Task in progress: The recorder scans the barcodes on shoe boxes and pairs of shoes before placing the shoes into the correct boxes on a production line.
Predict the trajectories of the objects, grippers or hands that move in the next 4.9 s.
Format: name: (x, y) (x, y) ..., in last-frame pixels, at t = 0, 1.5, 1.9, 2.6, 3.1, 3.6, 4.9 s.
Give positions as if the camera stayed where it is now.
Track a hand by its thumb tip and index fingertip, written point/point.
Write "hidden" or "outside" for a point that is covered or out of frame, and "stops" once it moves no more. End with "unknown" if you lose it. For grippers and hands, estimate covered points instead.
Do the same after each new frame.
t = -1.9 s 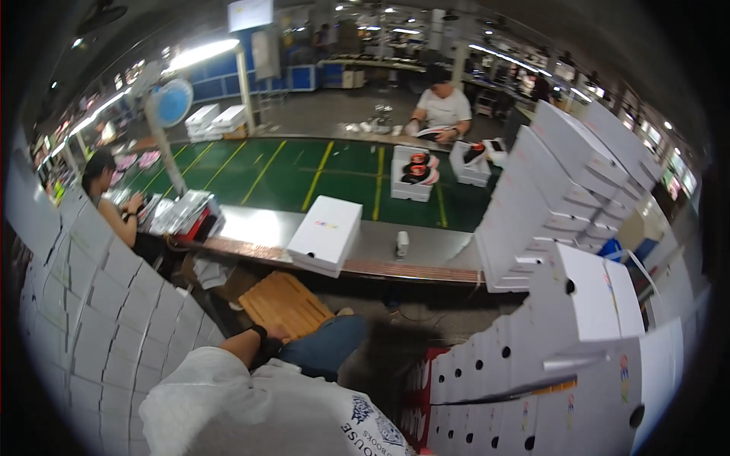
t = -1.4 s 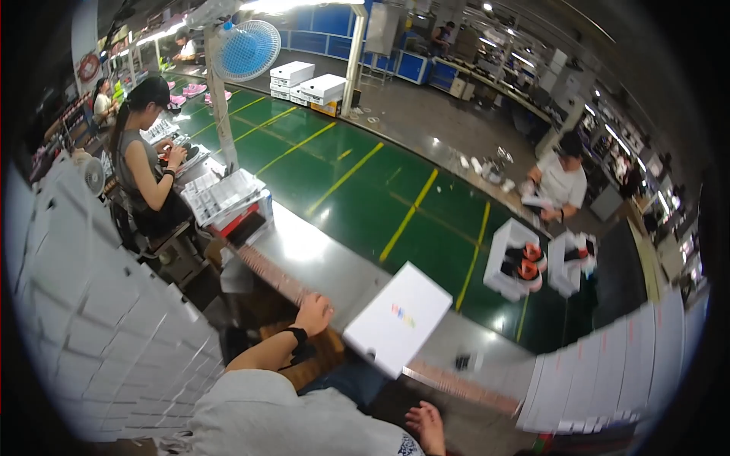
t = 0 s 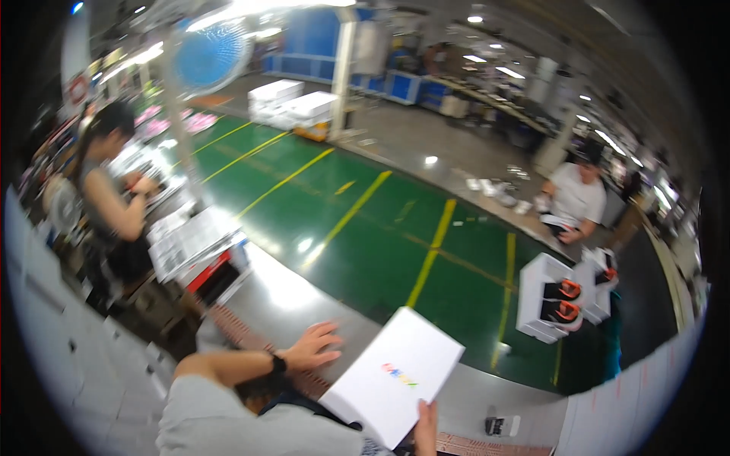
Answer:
white GEOX shoe box lid: (395, 375) (376, 358) stops
left hand: (336, 356)/(340, 341) (355, 363)/(360, 334) (357, 386)/(375, 367) (427, 353)/(433, 357) (422, 376)/(427, 374) (421, 378)/(427, 377) (419, 367)/(429, 360)
right hand: (428, 405)/(424, 400) (418, 374)/(406, 374) (453, 364)/(443, 368) (460, 374)/(454, 374) (451, 374)/(446, 377) stops

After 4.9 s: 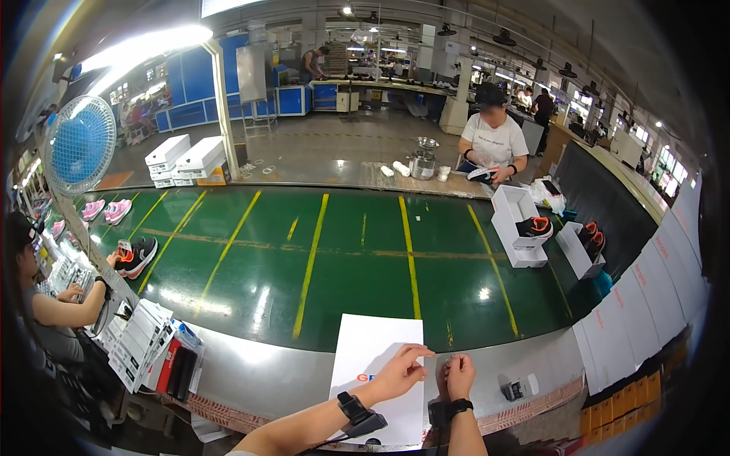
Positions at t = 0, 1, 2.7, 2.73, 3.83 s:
left hand: (425, 368)/(432, 357) (420, 374)/(426, 373) (405, 377)/(410, 374) stops
right hand: (456, 356)/(452, 361) (451, 358)/(446, 362) (437, 360)/(433, 363) stops

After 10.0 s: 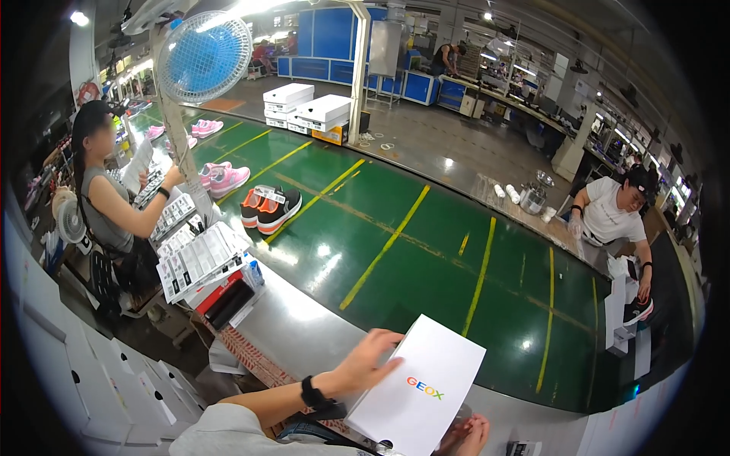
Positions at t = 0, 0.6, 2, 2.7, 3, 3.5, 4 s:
white shoe box base: hidden hidden (398, 379) (426, 341) (420, 329) (416, 347) (424, 339)
white GEOX shoe box lid: (420, 385) (424, 375) (418, 325) (444, 311) (438, 297) (430, 314) (446, 308)
barcode label sticker: (270, 194) (270, 194) (270, 194) (270, 194) (270, 194) (288, 204) (382, 225)
left hand: (400, 364)/(403, 342) (369, 381)/(377, 375) (349, 331)/(366, 333) (364, 310)/(381, 314) (325, 229)/(321, 218) (274, 204)/(268, 197) (320, 224)/(324, 220)
right hand: (476, 424)/(470, 418) (449, 425)/(460, 406) (421, 398)/(467, 356) (459, 353)/(494, 323) (465, 337)/(483, 304) (456, 359)/(473, 325) (460, 348)/(471, 323)

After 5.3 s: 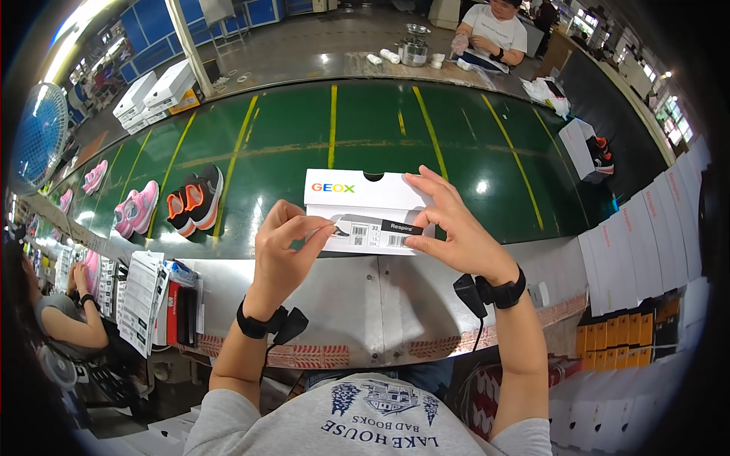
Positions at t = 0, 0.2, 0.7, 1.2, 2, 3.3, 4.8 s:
white shoe box base: (367, 228) (370, 226) (380, 223) (386, 219) (385, 204) (415, 259) (344, 169)
white GEOX shoe box lid: (367, 189) (370, 188) (378, 185) (383, 182) (387, 173) (443, 190) (443, 270)
pair of black and orange shoes: (195, 202) (195, 202) (195, 202) (195, 202) (195, 202) (195, 202) (240, 198)
barcode label sticker: (374, 234) (382, 232) (387, 232) (402, 221) (393, 199) (418, 295) (340, 202)
small black and silver stamp: (536, 294) (536, 294) (536, 294) (536, 294) (536, 294) hidden (483, 281)
left hand: (324, 231)/(323, 225) (329, 234)/(327, 226) (340, 233)/(338, 226) (349, 232)/(346, 223) (432, 250)/(447, 216) (415, 258)/(400, 217) (237, 222)/(231, 200)
right hand: (411, 245)/(429, 239) (414, 244)/(433, 238) (425, 243)/(442, 237) (433, 232)/(445, 218) (448, 163)/(434, 149) (481, 232)/(505, 183) (486, 294)/(493, 278)

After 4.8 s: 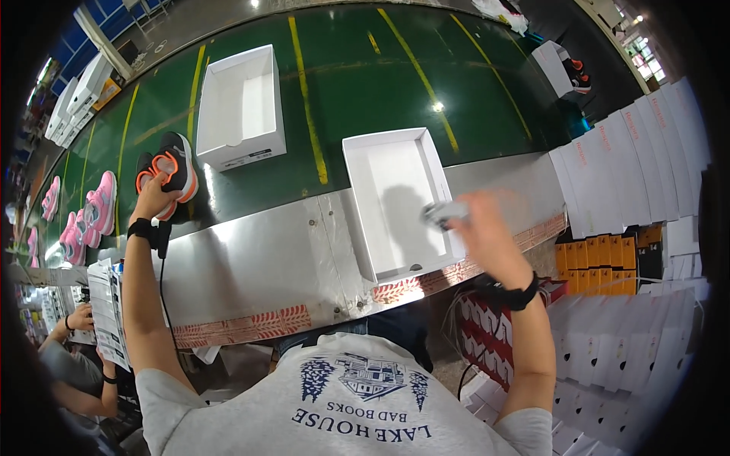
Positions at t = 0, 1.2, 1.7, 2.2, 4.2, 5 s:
white shoe box base: (241, 108) (241, 108) (241, 108) (268, 93) (293, 72) (293, 72)
white GEOX shoe box lid: (399, 203) (399, 203) (400, 202) (380, 189) (300, 115) (300, 115)
pair of black and orange shoes: (167, 173) (249, 67) (294, 68) stops
barcode label sticker: (249, 158) (249, 158) (249, 158) (274, 129) hidden hidden
small black and silver stamp: (445, 213) (479, 220) (494, 223) stops
left hand: (175, 197)/(164, 177) (252, 39)/(259, 52) (257, 127)/(242, 100) (259, 134)/(249, 132) (262, 151)/(249, 127) (255, 168)/(244, 153)
right hand: (452, 227)/(457, 207) (497, 210)/(510, 196) (452, 252)/(453, 241) (448, 204)/(443, 196) unknown

